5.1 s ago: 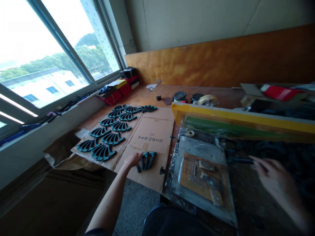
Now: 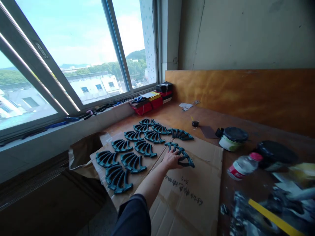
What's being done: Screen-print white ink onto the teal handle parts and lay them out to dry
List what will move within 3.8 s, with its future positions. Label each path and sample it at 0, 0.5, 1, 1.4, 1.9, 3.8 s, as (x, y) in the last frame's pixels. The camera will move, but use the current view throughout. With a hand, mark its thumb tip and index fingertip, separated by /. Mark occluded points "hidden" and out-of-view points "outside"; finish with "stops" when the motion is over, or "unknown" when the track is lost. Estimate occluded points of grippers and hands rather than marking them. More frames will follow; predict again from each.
screen-printing frame with green mesh: (281, 220) (281, 220) (281, 220) (281, 220) outside outside
bunch of teal handles: (180, 153) (174, 142) (175, 146) stops
left hand: (183, 169)/(182, 159) (179, 152)/(176, 144) (191, 174)/(189, 169) (261, 234)/(249, 220) outside outside

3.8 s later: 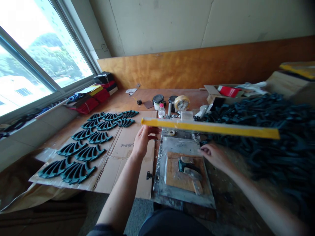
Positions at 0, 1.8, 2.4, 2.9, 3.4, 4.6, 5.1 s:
screen-printing frame with green mesh: (202, 128) (187, 165) (180, 168) (180, 169) (197, 138) (197, 120) (197, 120)
ink-covered squeegee: (187, 117) (187, 117) (185, 170) (187, 165) (187, 122) stops
teal handle: hidden hidden hidden hidden (188, 166) hidden (135, 170)
left hand: (146, 121)/(155, 125) (150, 150)/(155, 151) (154, 166)/(154, 159) (155, 165)/(154, 160) (145, 127)/(155, 129) unknown

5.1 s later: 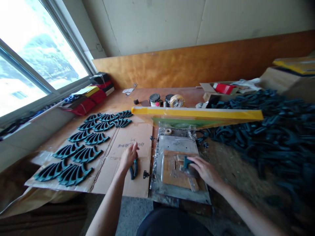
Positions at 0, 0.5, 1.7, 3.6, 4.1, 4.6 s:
screen-printing frame with green mesh: (190, 118) (182, 162) (177, 167) (198, 118) (181, 167) (175, 165)
ink-covered squeegee: (179, 120) (179, 120) (179, 142) hidden (180, 137) (180, 169)
teal handle: (190, 163) hidden hidden (122, 174) stops
left hand: (137, 142)/(140, 147) (142, 150)/(149, 151) (151, 165)/(148, 158) (132, 136)/(137, 138) (147, 157)/(150, 156) (151, 166)/(150, 159)
right hand: (195, 164)/(190, 161) (200, 156)/(195, 154) (180, 149)/(176, 138) (192, 158)/(185, 153) unknown

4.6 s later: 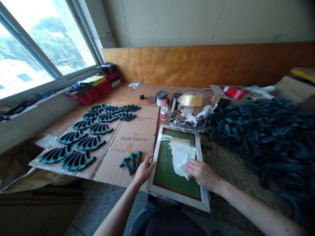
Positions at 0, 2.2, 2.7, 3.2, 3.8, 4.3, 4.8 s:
screen-printing frame with green mesh: (177, 164) (204, 118) (204, 118) (189, 160) (179, 165) (177, 165) (206, 117)
ink-covered squeegee: (185, 168) hidden hidden (188, 131) (188, 170) (185, 153) hidden

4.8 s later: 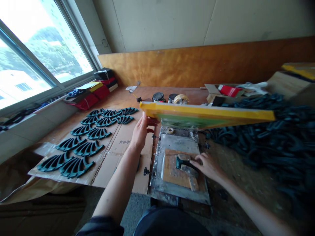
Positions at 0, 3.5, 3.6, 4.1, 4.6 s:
screen-printing frame with green mesh: (199, 116) (187, 160) (180, 166) (177, 164) (177, 165)
ink-covered squeegee: hidden (186, 132) (186, 132) (187, 149) (181, 159)
teal handle: (186, 163) (112, 129) stops
left hand: (144, 114)/(153, 120) (149, 138)/(154, 143) (153, 154)/(153, 151) (153, 160)/(151, 154) (153, 160)/(152, 155)
right hand: (194, 158)/(198, 160) (205, 147)/(202, 147) (203, 143)/(202, 138) (187, 149)/(187, 149) (187, 165)/(184, 167)

